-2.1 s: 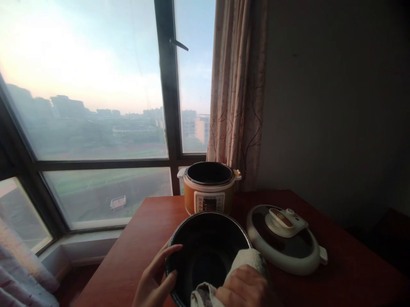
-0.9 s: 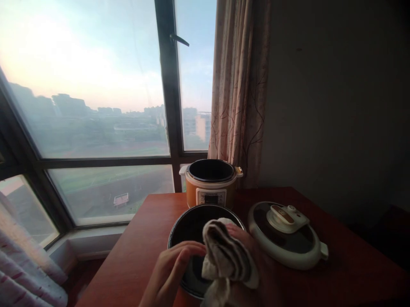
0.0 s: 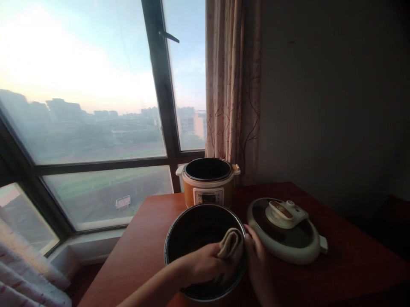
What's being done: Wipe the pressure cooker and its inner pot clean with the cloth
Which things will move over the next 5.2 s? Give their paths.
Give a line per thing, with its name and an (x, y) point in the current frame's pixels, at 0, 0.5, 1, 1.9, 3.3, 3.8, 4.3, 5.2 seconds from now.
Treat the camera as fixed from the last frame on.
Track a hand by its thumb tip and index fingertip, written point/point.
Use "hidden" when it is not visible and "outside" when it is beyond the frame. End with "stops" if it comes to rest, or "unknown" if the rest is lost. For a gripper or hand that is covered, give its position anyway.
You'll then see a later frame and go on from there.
inner pot with black lining: (206, 254) (208, 254) (209, 252) (210, 259) (221, 262) (217, 265) (214, 263) (216, 255)
cream patterned cloth: (229, 254) (223, 243) (214, 276) (230, 267) hidden (238, 278) (239, 276) (234, 267)
left hand: (230, 264)/(233, 264) (237, 236)/(239, 233) (191, 286)/(200, 281) (232, 279)/(238, 275) unknown
right hand: (248, 232)/(242, 225) (247, 233)/(242, 227) (248, 232)/(242, 227) (245, 229)/(242, 222) (260, 248)/(261, 233) (259, 249)/(255, 236) (255, 238)/(249, 232) unknown

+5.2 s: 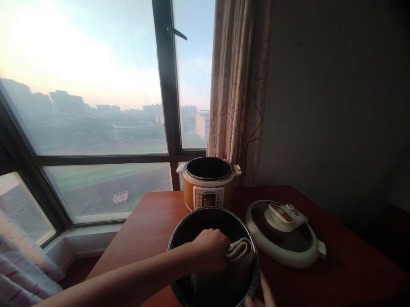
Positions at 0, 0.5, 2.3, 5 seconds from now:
cream patterned cloth: (231, 266) (227, 274) (223, 261) hidden
left hand: (220, 264)/(223, 258) (205, 282)/(211, 283) (216, 263)/(221, 264) unknown

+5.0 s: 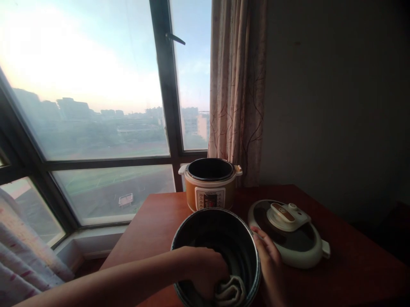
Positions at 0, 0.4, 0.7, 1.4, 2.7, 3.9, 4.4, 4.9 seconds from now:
inner pot with black lining: (215, 259) (208, 260) (209, 260) (213, 255) (211, 251) (211, 254) stops
cream patterned cloth: hidden (222, 253) (227, 270) (224, 246) (227, 254) (217, 271) (222, 235) (267, 232)
right hand: (254, 233)/(251, 228) (249, 234)/(243, 229) (246, 228)/(243, 222) (244, 222)/(241, 220) (243, 223)/(242, 215) (242, 224)/(244, 213) (248, 224)/(245, 219) (293, 226)/(271, 227)

